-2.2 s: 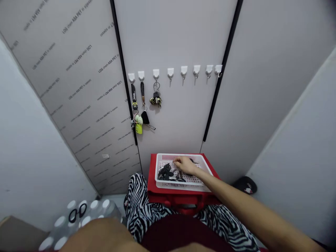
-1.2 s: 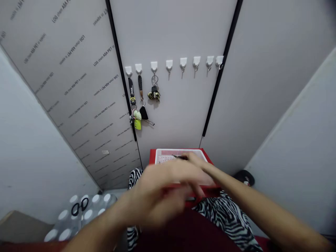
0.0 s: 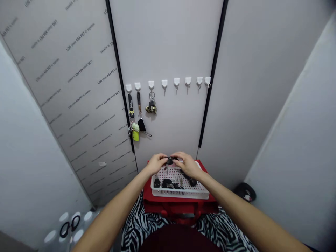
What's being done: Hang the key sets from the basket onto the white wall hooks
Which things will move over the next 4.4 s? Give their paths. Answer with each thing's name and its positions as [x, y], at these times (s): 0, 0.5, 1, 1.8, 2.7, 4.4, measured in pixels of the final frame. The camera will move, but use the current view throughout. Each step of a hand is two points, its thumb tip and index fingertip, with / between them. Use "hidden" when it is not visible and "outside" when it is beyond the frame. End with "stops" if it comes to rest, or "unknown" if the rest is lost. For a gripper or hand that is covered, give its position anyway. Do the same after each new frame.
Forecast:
bunch of black-headed keys: [170, 161] [173, 119] [166, 97] [165, 100] stops
bunch of small black-headed keys: [177, 186] [177, 186] [177, 186] [168, 175] [171, 154] [177, 97]
left hand: [168, 160]/[169, 162] [167, 127]/[168, 121] [162, 102]/[163, 96] [165, 180]/[167, 175] [169, 149]/[172, 149] [174, 110]/[173, 104]
right hand: [175, 160]/[171, 157] [171, 113]/[171, 116] unknown

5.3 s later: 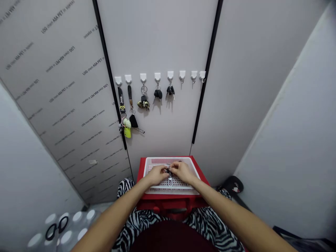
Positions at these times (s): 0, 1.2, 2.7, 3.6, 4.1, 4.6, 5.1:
black keys on chain of rings: [169, 172] [168, 162] [178, 130] [182, 107] [181, 98] stops
black keys on a ring: [179, 166] [179, 166] [179, 166] [179, 166] [179, 166] [177, 168] [170, 157]
left hand: [168, 175]/[170, 172] [166, 163]/[165, 155] [171, 129]/[174, 125] [181, 105]/[182, 103] [176, 105]/[176, 100] [171, 170]/[175, 164] [169, 157]/[171, 157]
right hand: [170, 169]/[169, 171] [170, 160]/[167, 161] [183, 117]/[182, 123] [185, 90]/[186, 93] unknown

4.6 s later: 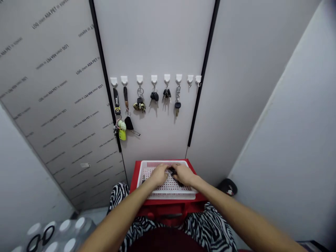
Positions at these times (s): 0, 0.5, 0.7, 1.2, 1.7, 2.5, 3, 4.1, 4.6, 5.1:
black keys on a ring: [172, 171] [165, 160] [166, 156] [172, 143] [182, 111] [190, 96] [188, 95] stops
black keys with dark red fob: [180, 183] [180, 183] [180, 183] [180, 183] [180, 183] [180, 183] [175, 179] [184, 127] [192, 108] [198, 95]
left hand: [166, 174]/[170, 167] [164, 160]/[166, 160] [165, 156]/[166, 155] [166, 146]/[167, 143] [181, 120]/[182, 108] [179, 125]/[179, 115] [171, 181]/[173, 180] [180, 121]/[182, 119] [195, 107]/[195, 102] [177, 116]/[178, 111]
right hand: [175, 176]/[170, 171] [171, 165]/[166, 161] [169, 158]/[164, 154] [175, 137]/[176, 141] [186, 103]/[187, 105] [191, 103]/[190, 100] [181, 183]/[178, 178] [186, 119]/[185, 124] unknown

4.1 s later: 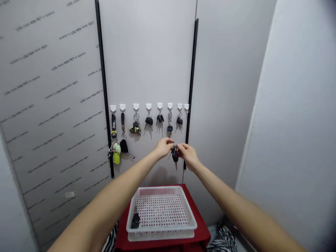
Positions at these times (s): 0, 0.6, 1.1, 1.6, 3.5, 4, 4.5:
lanyard key set with neon tag: [115, 145] [115, 145] [115, 145] [115, 145] [104, 137] [112, 120] [100, 116]
black car key with leather strap: [123, 140] [123, 140] [123, 140] [123, 140] [114, 134] [117, 121] [109, 120]
key set with yellow-black charm: [135, 127] [135, 127] [135, 127] [135, 127] [119, 127] [158, 208] [158, 208]
black keys with dark red fob: [175, 153] [182, 134] [187, 122] [184, 120] stops
left hand: [173, 145]/[175, 144] [185, 133]/[185, 128] [169, 141]/[170, 136] [144, 144]/[133, 123] [119, 122]/[116, 122] [109, 105]/[107, 104] [98, 101]/[96, 100]

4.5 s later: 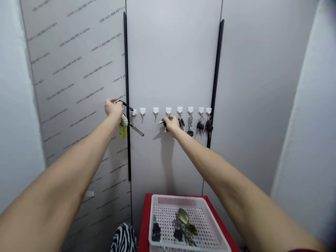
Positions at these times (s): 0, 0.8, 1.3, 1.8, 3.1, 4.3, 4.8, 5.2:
lanyard key set with neon tag: [123, 120] [119, 120] [127, 127] [157, 191] [175, 231] [174, 235] stops
black car key with leather strap: [131, 123] [132, 123] [134, 128] [166, 189] [194, 229] hidden hidden hidden
bunch of black-headed keys: [164, 124] [161, 121] [164, 147] [186, 200] hidden hidden hidden hidden
black keys on chain of rings: [190, 130] [190, 130] [190, 130] [190, 130] [186, 100] hidden hidden hidden
black keys on a ring: [200, 125] [200, 125] [200, 125] [200, 125] [200, 125] [205, 122] [189, 127] hidden
black keys with dark red fob: [209, 125] [209, 125] [209, 125] [209, 125] [209, 125] [208, 122] [193, 126] hidden
left hand: [123, 105]/[121, 104] [127, 98]/[123, 100] [133, 110]/[132, 109] [168, 160]/[168, 157] [182, 218]/[183, 213] [173, 206]/[173, 196] [171, 205]/[171, 197] [174, 197]/[174, 194]
right hand: [164, 118]/[168, 116] [157, 118]/[158, 121] [160, 144]/[160, 146] [184, 199]/[184, 203] [187, 104]/[190, 107] [205, 125]/[205, 122] [193, 134]/[187, 132] [186, 180]/[185, 185]

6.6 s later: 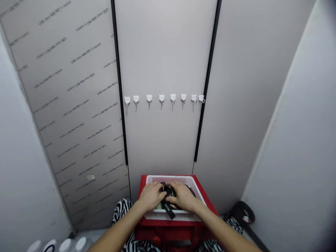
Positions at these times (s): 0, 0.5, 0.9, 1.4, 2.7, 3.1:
lanyard key set with neon tag: [165, 206] [165, 206] [165, 206] [168, 197] [161, 170] [149, 162]
left hand: [165, 194]/[164, 191] [165, 167]/[166, 169] [163, 163]/[163, 162] [164, 194]/[167, 192] [168, 151]/[169, 150] [153, 144]/[153, 143]
right hand: [168, 202]/[167, 188] [170, 185]/[165, 182] [170, 178]/[163, 171] [172, 177]/[171, 180] [169, 138]/[170, 139] [161, 132]/[162, 129]

